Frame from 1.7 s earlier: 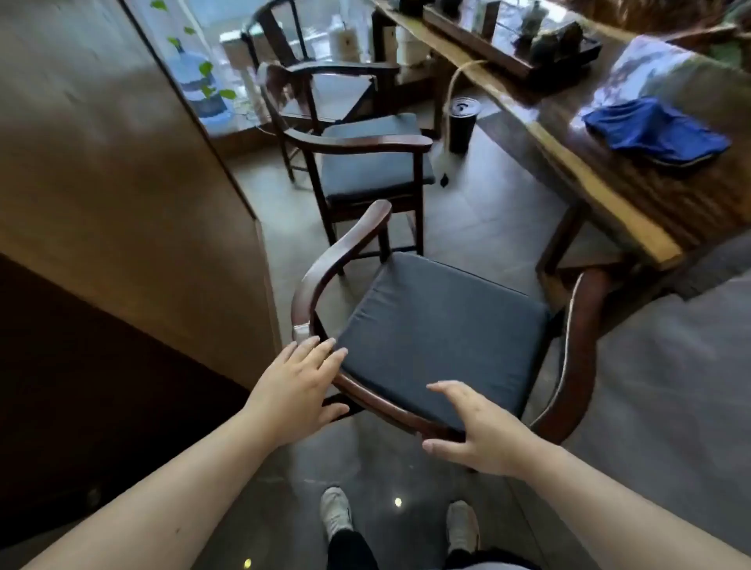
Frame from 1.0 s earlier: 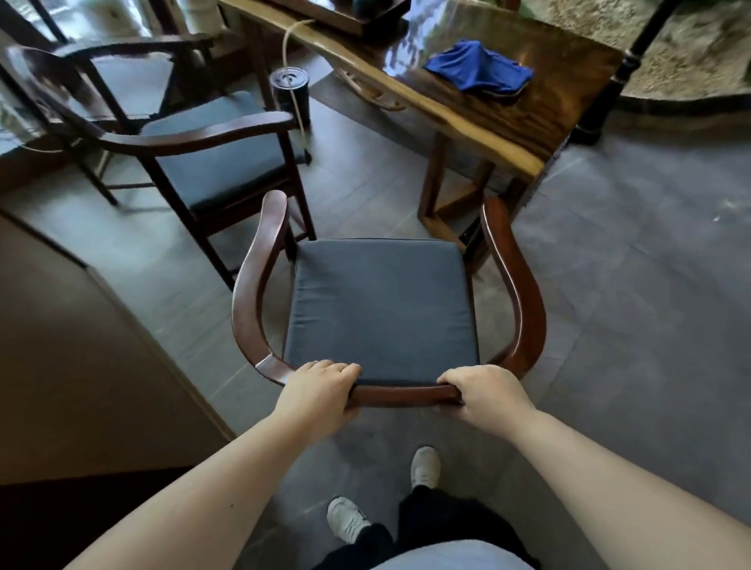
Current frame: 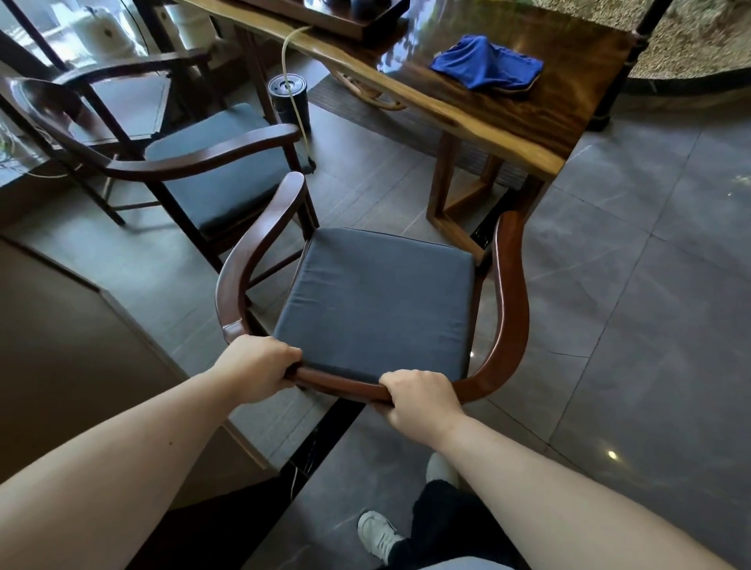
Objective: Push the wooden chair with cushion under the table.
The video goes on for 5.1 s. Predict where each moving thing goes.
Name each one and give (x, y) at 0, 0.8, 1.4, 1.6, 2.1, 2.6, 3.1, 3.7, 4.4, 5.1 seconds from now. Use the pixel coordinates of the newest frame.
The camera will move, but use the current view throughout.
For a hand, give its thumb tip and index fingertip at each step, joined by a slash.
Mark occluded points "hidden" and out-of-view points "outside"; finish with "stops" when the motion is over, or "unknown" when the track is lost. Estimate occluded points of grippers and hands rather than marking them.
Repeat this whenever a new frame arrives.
wooden armchair with blue-gray cushion: (378, 306) (376, 297) (360, 262) (363, 253) (358, 250) (368, 247) (371, 233) (373, 234) (401, 234) (400, 233)
left hand: (294, 382)/(294, 368) (309, 385)/(309, 374) (264, 298)/(268, 293) (255, 274)/(261, 269) (268, 296)/(266, 286) (282, 296)/(282, 279) (278, 246)/(279, 231) (288, 243)/(291, 237) (356, 240)/(350, 240) (309, 211)/(315, 211)
right hand: (371, 399)/(385, 393) (394, 413)/(391, 394) (321, 335)/(334, 332) (311, 316)/(320, 314) (334, 328)/(330, 314) (362, 319)/(351, 301) (329, 278)/(330, 263) (378, 299)/(385, 291) (454, 287)/(449, 283) (354, 245)/(368, 245)

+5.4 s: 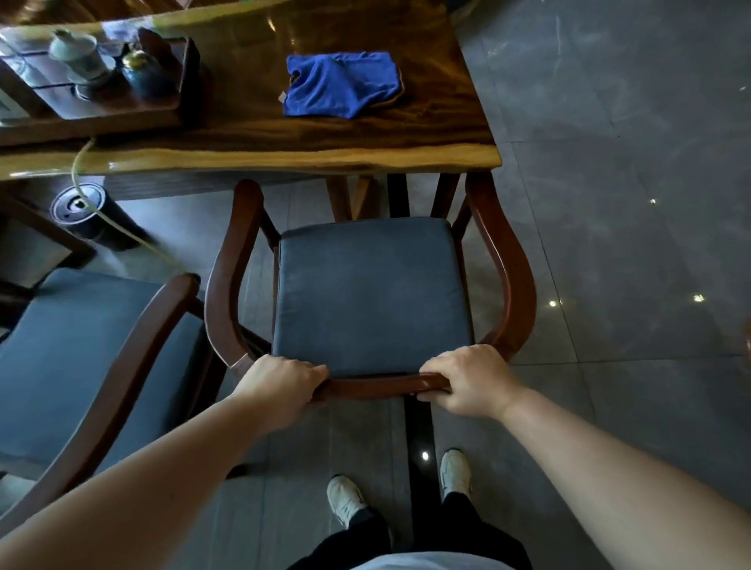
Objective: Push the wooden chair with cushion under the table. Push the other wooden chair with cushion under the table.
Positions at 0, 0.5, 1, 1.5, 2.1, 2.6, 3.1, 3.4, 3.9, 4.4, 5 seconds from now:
wooden armchair with blue-gray cushion: (371, 296) (364, 286) (358, 290) (332, 282) stops
wooden armchair with blue-gray cushion: (92, 364) (92, 364) (92, 364) (92, 364) (92, 364) (92, 364) (89, 371) (104, 354) (96, 343) (69, 351) (59, 334)
left hand: (329, 393)/(322, 378) (309, 370)/(303, 356) (305, 402)/(307, 346) (151, 467)/(123, 407) outside outside outside outside outside outside outside
right hand: (415, 395)/(420, 378) (393, 373)/(405, 361) (358, 406)/(349, 345) (227, 400)/(184, 352) (88, 486)/(15, 461) outside (52, 524)/(25, 506) (115, 446)/(92, 439) (38, 486)/(37, 458) outside outside

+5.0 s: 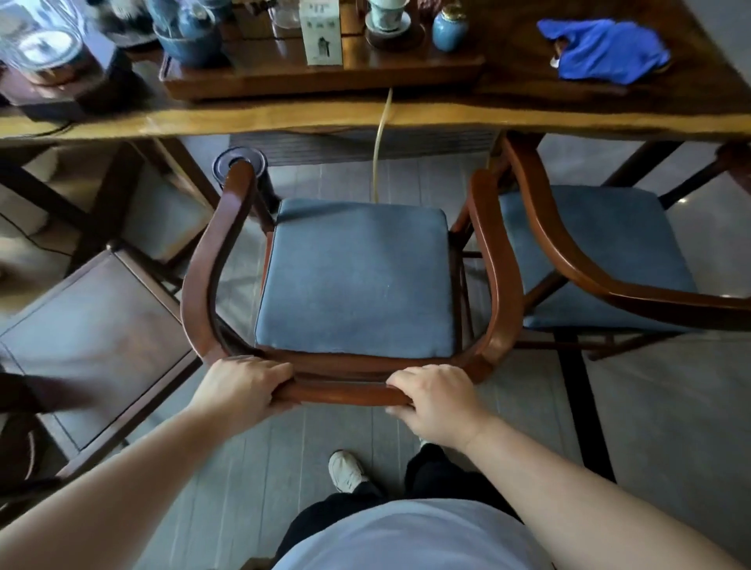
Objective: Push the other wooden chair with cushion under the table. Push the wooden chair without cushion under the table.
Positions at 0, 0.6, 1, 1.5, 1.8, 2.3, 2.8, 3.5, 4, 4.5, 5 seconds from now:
wooden armchair with blue-gray cushion: (358, 280) (363, 265) (374, 254) (377, 253) (378, 253) (379, 254) (342, 258) stops
left hand: (294, 409)/(278, 388) (323, 384)/(311, 362) (357, 351)/(348, 335) (351, 354)/(340, 336) (353, 351)/(344, 334) (356, 351)/(343, 334) (336, 365)/(320, 309) (129, 451)/(88, 405) outside outside outside
right hand: (387, 410)/(394, 389) (414, 370)/(421, 350) (440, 339)/(441, 320) (434, 345)/(439, 326) (437, 344)/(445, 326) (437, 343)/(443, 325) (390, 357)/(371, 290) (225, 385)/(181, 327) (8, 473)/outside outside outside

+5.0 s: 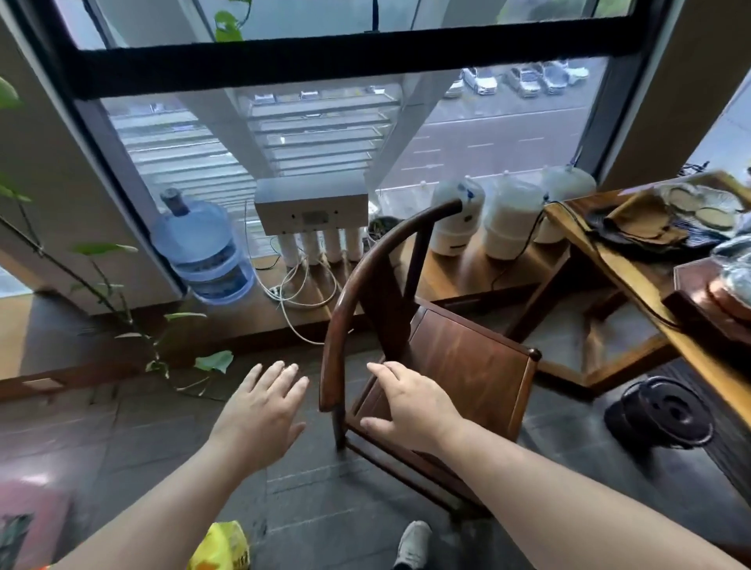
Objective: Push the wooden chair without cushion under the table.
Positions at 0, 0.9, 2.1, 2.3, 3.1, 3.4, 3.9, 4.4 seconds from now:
wooden chair without cushion: (452, 382) (445, 396) (497, 441) (498, 444) (496, 441) (508, 438) (530, 420) (533, 431)
left hand: (295, 437)/(292, 389) (344, 318)/(374, 303) (407, 462)/(423, 458) (410, 461)/(428, 453) (396, 386)/(413, 387) (418, 397)/(429, 395) (475, 365)/(486, 367) (476, 375)/(485, 377)
right hand: (361, 418)/(370, 359) (313, 367)/(342, 353) outside/(477, 557) outside/(480, 563) (453, 546)/(465, 528) (499, 559)/(505, 536) (536, 513)/(534, 491) (541, 528)/(545, 516)

